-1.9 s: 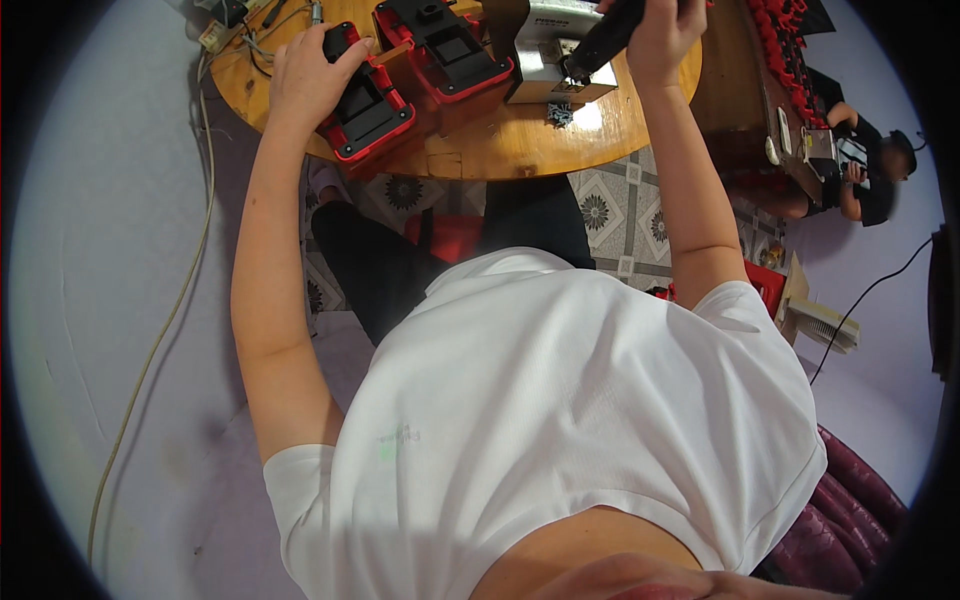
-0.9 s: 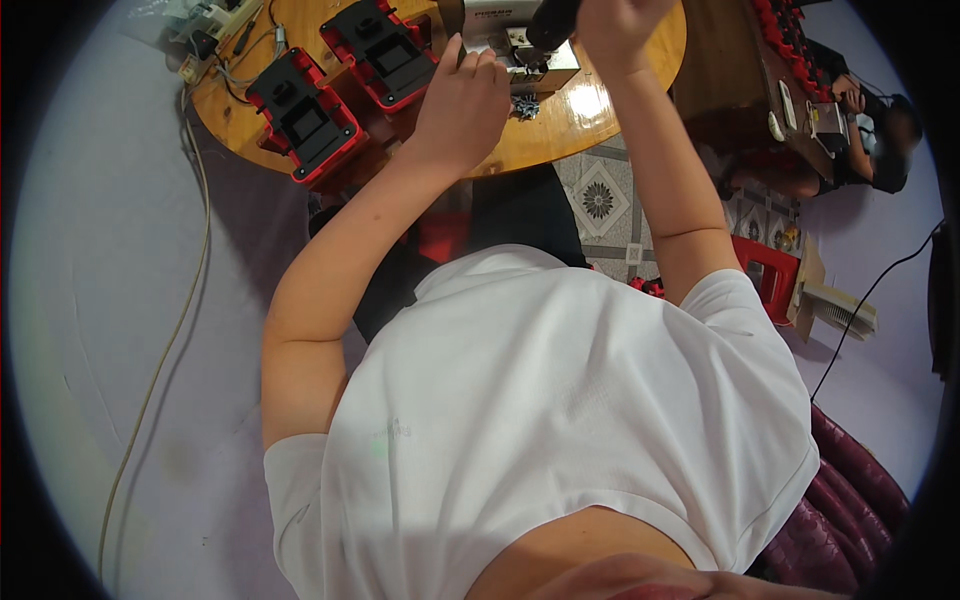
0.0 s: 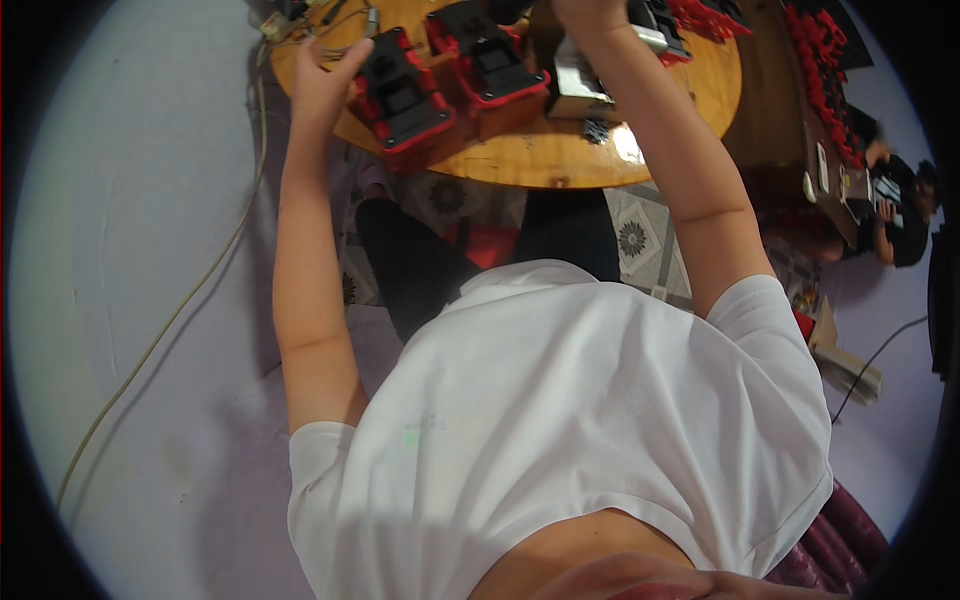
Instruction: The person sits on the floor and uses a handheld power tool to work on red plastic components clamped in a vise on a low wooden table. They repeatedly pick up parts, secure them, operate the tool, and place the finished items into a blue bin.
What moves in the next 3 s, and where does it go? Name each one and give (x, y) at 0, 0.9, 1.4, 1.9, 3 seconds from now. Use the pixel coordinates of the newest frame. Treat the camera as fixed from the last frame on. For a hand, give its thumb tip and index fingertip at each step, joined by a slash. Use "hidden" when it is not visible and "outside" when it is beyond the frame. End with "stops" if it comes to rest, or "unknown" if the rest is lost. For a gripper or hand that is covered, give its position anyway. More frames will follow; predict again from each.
black electric screwdriver: (510, 9) (336, 17) outside (637, 37) (510, 33)
red and black plastic housing: (486, 54) (486, 54) (486, 54) (512, 52) (438, 28)
left hand: (360, 42)/(335, 36) (411, 43)/(399, 51) (487, 16)/outside (518, 23)/(463, 9) outside/(440, 11)

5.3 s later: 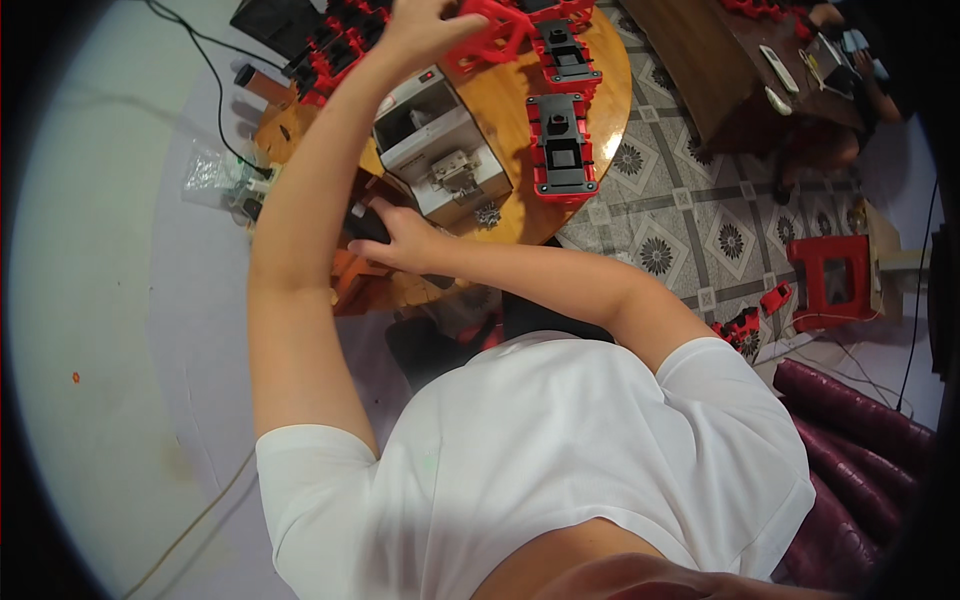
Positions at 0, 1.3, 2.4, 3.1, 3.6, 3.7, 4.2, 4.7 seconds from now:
black electric screwdriver: (367, 225) (369, 53) (425, 135) (436, 161) (437, 169) (436, 167) (421, 182) (344, 221)
red and black plastic housing: (487, 36) (335, 269) stops
red and black plastic housing: hidden hidden (337, 203) (351, 225) stops
left hand: (468, 28)/(442, 8) (343, 99)/(354, 81) (359, 230)/(335, 204) (346, 214)/(331, 199) (345, 216)/(326, 197) (345, 216)/(326, 197) (342, 207)/(321, 187) (343, 207)/(334, 183)
right hand: (354, 249)/(365, 218) (311, 7)/outside outside (427, 116)/(439, 66) (426, 113)/(436, 71) (423, 112)/(436, 71) (380, 98)/(392, 81) (294, 158)/(307, 123)

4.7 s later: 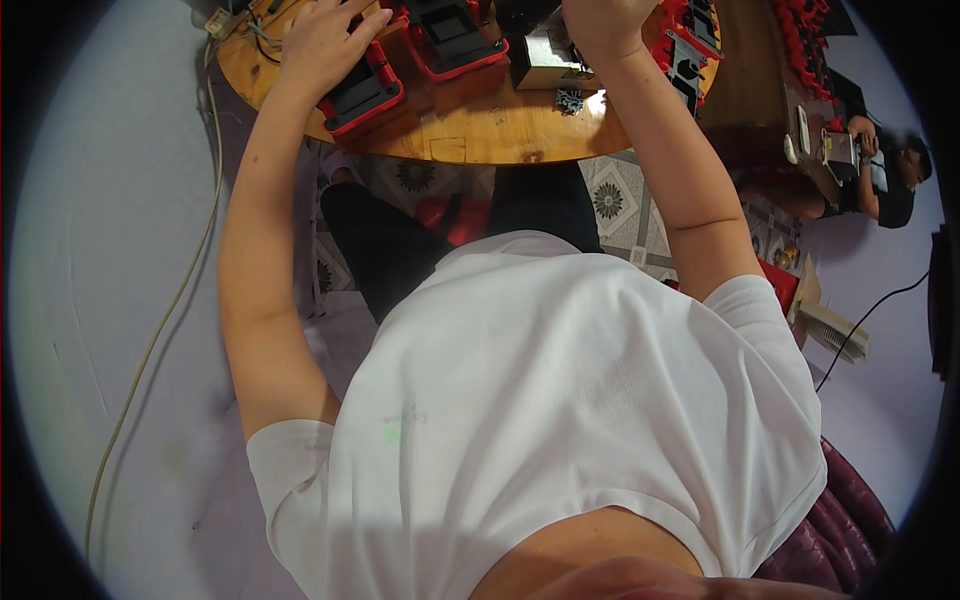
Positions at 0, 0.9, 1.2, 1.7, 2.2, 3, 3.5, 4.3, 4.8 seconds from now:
black electric screwdriver: (525, 13) (618, 39) (620, 42) (504, 21) (451, 20) (576, 10) (619, 34) outside outside

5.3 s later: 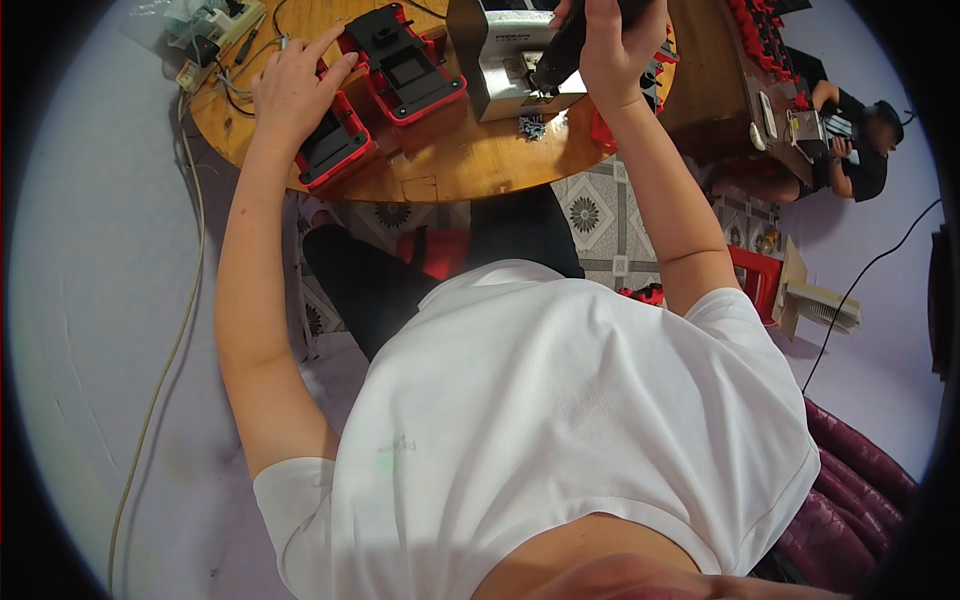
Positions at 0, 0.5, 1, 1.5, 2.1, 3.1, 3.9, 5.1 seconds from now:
black electric screwdriver: (564, 48) outside (327, 9) (462, 18) (555, 51) (308, 127) (555, 61) (332, 124)
left hand: (351, 59)/(337, 29) (362, 54)/(331, 28) (361, 58)/(323, 32) (357, 55)/(321, 39) (336, 56)/(298, 32) (320, 65)/(299, 56) (328, 62)/(292, 54) (311, 69)/(288, 63)
right hand: outside outside outside outside outside (261, 53)/outside outside outside

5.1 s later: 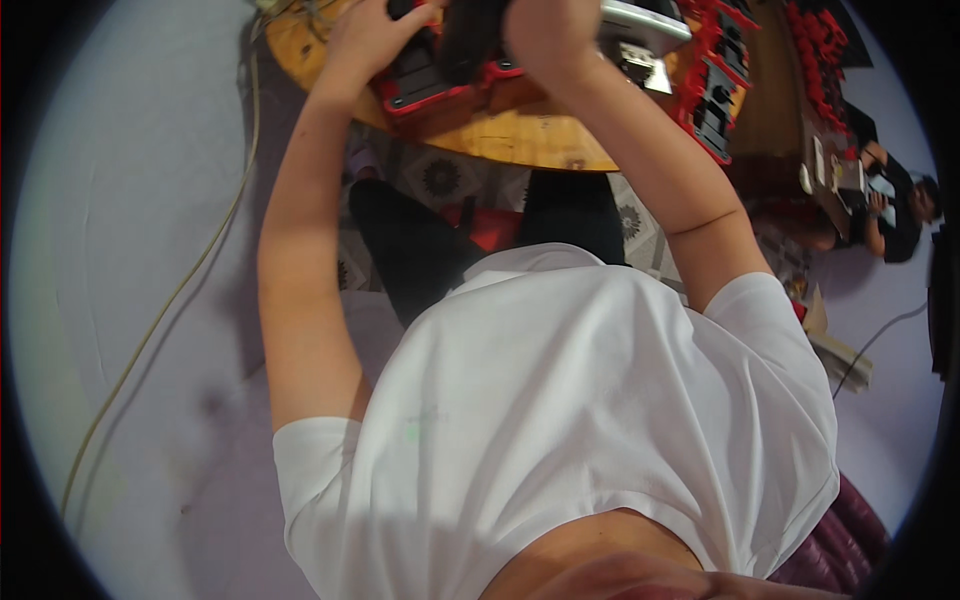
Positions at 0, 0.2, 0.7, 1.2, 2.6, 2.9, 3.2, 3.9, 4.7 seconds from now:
black electric screwdriver: (471, 37) (642, 36) (665, 55) outside (669, 39) (667, 51) (608, 3) outside outside
left hand: (409, 13)/(383, 5) (423, 14)/(383, 0) (427, 10)/outside (434, 20)/outside (428, 15)/(391, 4) (430, 13)/(391, 1) (414, 19)/outside (435, 32)/(380, 19) (460, 12)/outside

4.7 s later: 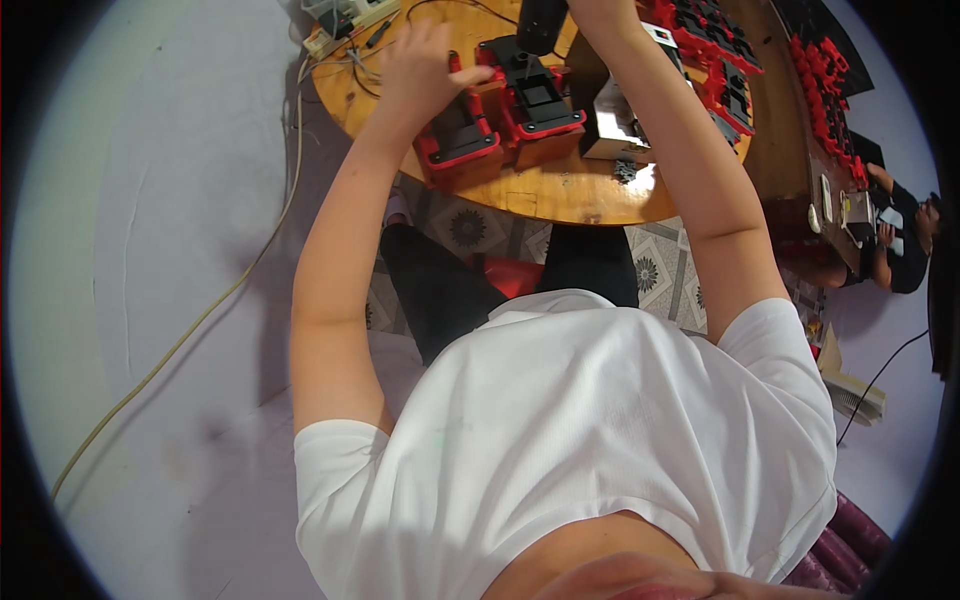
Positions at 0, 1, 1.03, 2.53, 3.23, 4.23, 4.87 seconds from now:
black electric screwdriver: (542, 24) (539, 75) (537, 74) (514, 90) (509, 96) hidden hidden
red and black plastic housing: (453, 123) hidden hidden outside (680, 74) (681, 65) (681, 65)
red and black plastic housing: (533, 90) (475, 150) (471, 142) outside (744, 50) (750, 128) (750, 128)
left hand: (483, 75)/(442, 32) (496, 99)/(467, 108) (491, 92)/(468, 104) (698, 53)/(650, 46) (727, 31)/(718, 40) (709, 43)/(706, 26) (686, 47)/(692, 29)
right hand: outside (519, 101)/(539, 86) (518, 101)/(537, 86) (498, 119)/(518, 108) (504, 129)/(515, 110) (494, 148)/(501, 96) (507, 150)/(503, 108)

